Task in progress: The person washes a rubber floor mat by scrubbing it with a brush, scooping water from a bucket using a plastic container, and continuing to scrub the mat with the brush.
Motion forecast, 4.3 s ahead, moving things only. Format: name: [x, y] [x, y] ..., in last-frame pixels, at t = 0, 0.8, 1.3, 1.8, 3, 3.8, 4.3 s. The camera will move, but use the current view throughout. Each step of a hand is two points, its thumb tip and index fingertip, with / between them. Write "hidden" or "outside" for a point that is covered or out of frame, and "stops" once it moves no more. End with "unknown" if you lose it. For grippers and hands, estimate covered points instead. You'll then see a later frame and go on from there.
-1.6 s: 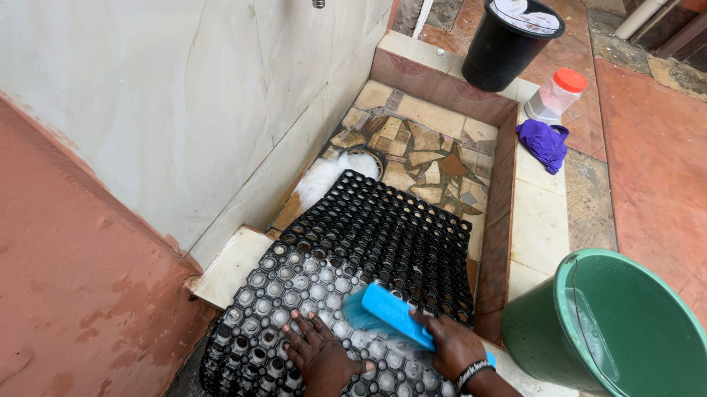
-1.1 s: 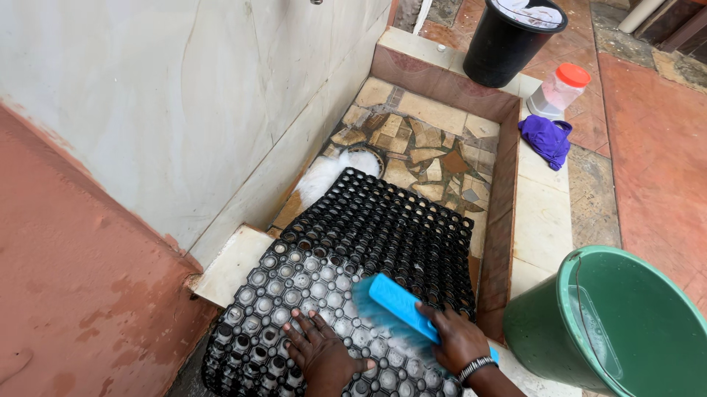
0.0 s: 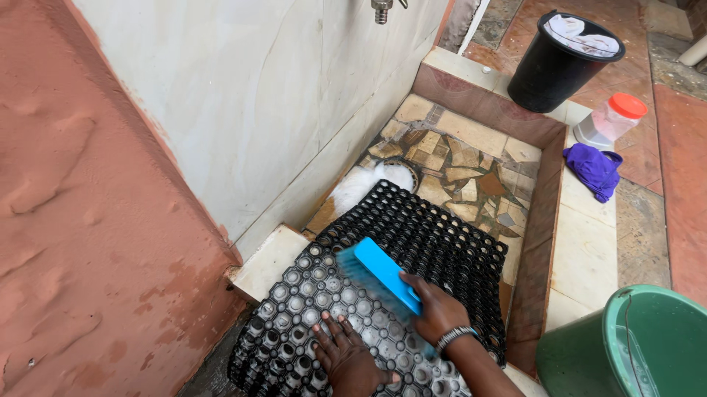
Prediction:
blue scrub brush: [392, 282] [349, 291] [358, 289] [359, 279] [410, 339] [378, 289] [345, 261]
left hand: [396, 378]/[334, 320] [391, 374]/[332, 316] [386, 366]/[339, 318] [394, 370]/[337, 318] [386, 367]/[331, 318] [348, 332]/[281, 304] [351, 329]/[284, 301]
right hand: [419, 314]/[402, 273] [381, 311]/[357, 280] [381, 316]/[358, 284] [366, 315]/[358, 274] [422, 355]/[400, 309] [392, 312]/[377, 267] [361, 282]/[343, 244]

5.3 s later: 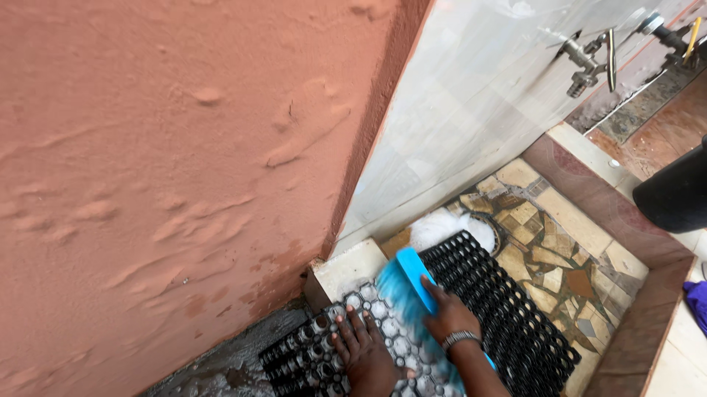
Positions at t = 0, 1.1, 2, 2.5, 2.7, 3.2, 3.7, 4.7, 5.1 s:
blue scrub brush: [424, 296] [413, 285] [430, 295] [432, 295] [438, 340] [443, 348] [447, 343] [425, 339] [393, 338]
left hand: [413, 371]/[359, 312] [414, 378]/[361, 315] [412, 377]/[358, 317] [413, 379]/[360, 318] [413, 378]/[360, 318] [414, 378]/[360, 318] [415, 379]/[362, 319] [406, 378]/[352, 320] [401, 383]/[345, 323]
right hand: [428, 318]/[424, 277] [415, 314]/[413, 274] [434, 318]/[430, 278] [435, 324]/[434, 283] [440, 369]/[435, 323] [453, 383]/[434, 334] [452, 379]/[437, 329] [421, 375]/[417, 328] [409, 375]/[400, 324]

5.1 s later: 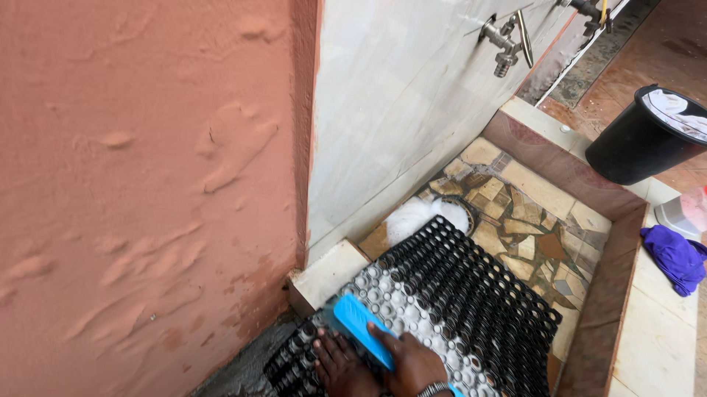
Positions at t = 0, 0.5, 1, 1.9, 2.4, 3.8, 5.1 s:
blue scrub brush: [376, 336] [392, 347] [409, 354] [377, 333] [395, 336] [379, 306] [378, 302]
left hand: [390, 379]/[329, 332] [389, 375]/[330, 332] [394, 386]/[334, 338] [400, 386]/[332, 341] [401, 383]/[334, 338] [402, 386]/[344, 324] [398, 383]/[343, 322]
right hand: [396, 368]/[380, 322] [406, 382]/[383, 333] [420, 385]/[393, 344] [391, 361]/[373, 319] [410, 366]/[389, 321] [394, 339]/[381, 296] [384, 323]/[371, 285]

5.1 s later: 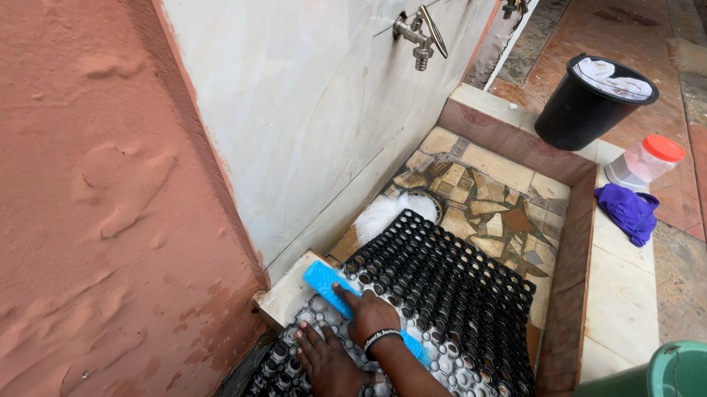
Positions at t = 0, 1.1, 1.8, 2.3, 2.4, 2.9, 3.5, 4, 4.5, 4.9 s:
blue scrub brush: [348, 302] [492, 357] [479, 354] [459, 366] [461, 366] [394, 367] [428, 339] [411, 327] [391, 322] [402, 327]
black perforated rubber mat: [395, 313] [390, 329] [393, 329] [389, 324] [393, 324] [387, 319] stops
left hand: [379, 378]/[318, 327] [399, 376]/[333, 365] [391, 377]/[335, 367] outside/[365, 358] outside/[354, 364] [416, 395]/[349, 355] outside/[351, 357] outside/[355, 359] outside/[353, 357] outside/[351, 353]
right hand: [357, 321]/[339, 286] [494, 393]/[510, 338] outside/[504, 339] outside/[477, 349] outside/[475, 347] [416, 392]/[391, 347] [443, 367]/[418, 322] [421, 351]/[402, 311] [404, 356]/[384, 314] [417, 351]/[399, 312]

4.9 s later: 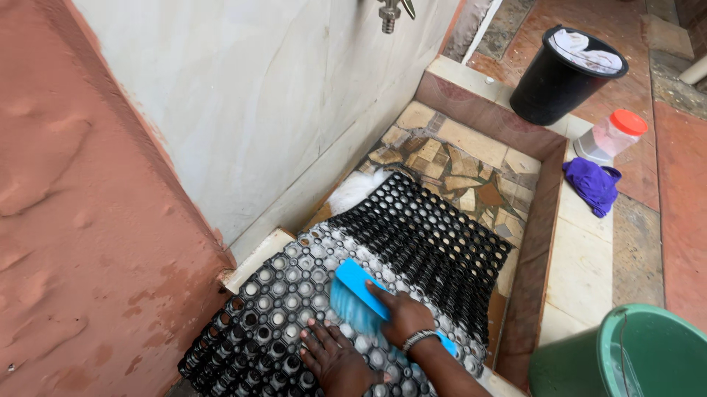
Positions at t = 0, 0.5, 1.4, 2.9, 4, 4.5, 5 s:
blue scrub brush: [373, 299] [412, 299] [418, 306] [429, 370] [389, 346] [387, 360] [394, 373]
left hand: [388, 375]/[323, 325] [390, 371]/[322, 321] [394, 383]/[328, 329] outside/[339, 346] outside/[348, 346] [414, 396]/[355, 337] outside/[360, 342]
right hand: [388, 322]/[371, 284] [424, 327]/[409, 280] [429, 328]/[412, 286] outside/[421, 355] [405, 366]/[388, 321] [390, 378]/[379, 335] outside/[381, 357]

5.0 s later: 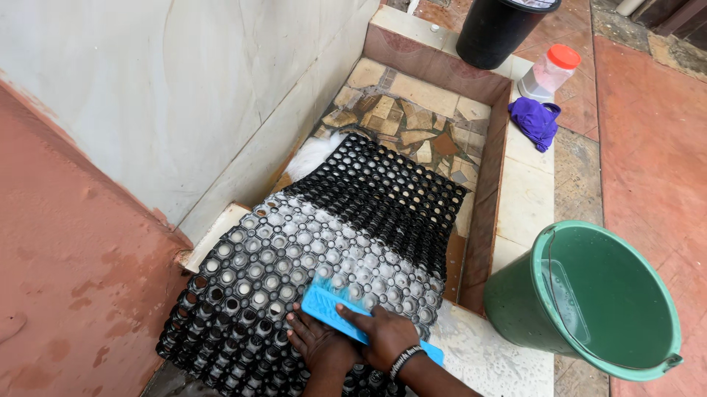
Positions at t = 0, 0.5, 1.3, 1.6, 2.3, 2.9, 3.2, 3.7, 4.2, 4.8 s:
blue scrub brush: [353, 321] [365, 327] [358, 297] [397, 311] [417, 279] [413, 275] [412, 277] [398, 272] [385, 269] [267, 243]
black perforated rubber mat: [315, 265] [315, 265] [315, 265] [315, 265] [320, 254] [323, 264] [319, 265] [321, 262] [327, 257] [307, 237]
left hand: [372, 343]/[322, 300] [373, 358]/[319, 303] [376, 359]/[312, 305] [377, 363]/[315, 308] [370, 348]/[309, 303] [309, 327]/[281, 320] [300, 319]/[267, 311] [300, 309]/[275, 308] [306, 304]/[238, 291] [316, 292]/[245, 282]
right hand: [361, 348]/[339, 309] [373, 353]/[353, 314] [369, 325]/[352, 287] [411, 333]/[380, 300] [429, 323]/[435, 259] [423, 318]/[432, 252] [419, 317]/[429, 251] [404, 312]/[415, 248] [398, 298]/[405, 247] [290, 265]/[266, 228]

